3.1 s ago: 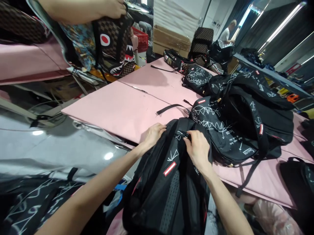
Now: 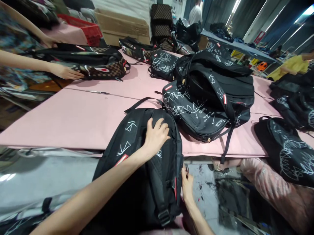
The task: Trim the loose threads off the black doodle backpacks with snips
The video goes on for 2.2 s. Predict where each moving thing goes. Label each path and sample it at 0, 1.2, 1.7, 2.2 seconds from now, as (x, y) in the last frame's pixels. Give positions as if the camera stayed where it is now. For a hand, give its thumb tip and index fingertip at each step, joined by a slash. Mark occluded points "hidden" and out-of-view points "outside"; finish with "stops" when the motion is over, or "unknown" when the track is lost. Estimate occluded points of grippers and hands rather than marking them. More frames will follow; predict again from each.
black doodle backpack: (141, 170) (141, 172) (148, 156) (145, 175)
small dark thread snips: (187, 172) (152, 170) (164, 135) (167, 160)
left hand: (165, 134)/(165, 134) (147, 132)/(152, 127) (146, 144)/(154, 142) (139, 160)/(152, 155)
right hand: (183, 169)/(178, 172) (145, 161)/(135, 167) (168, 134)/(161, 135) (173, 158)/(159, 153)

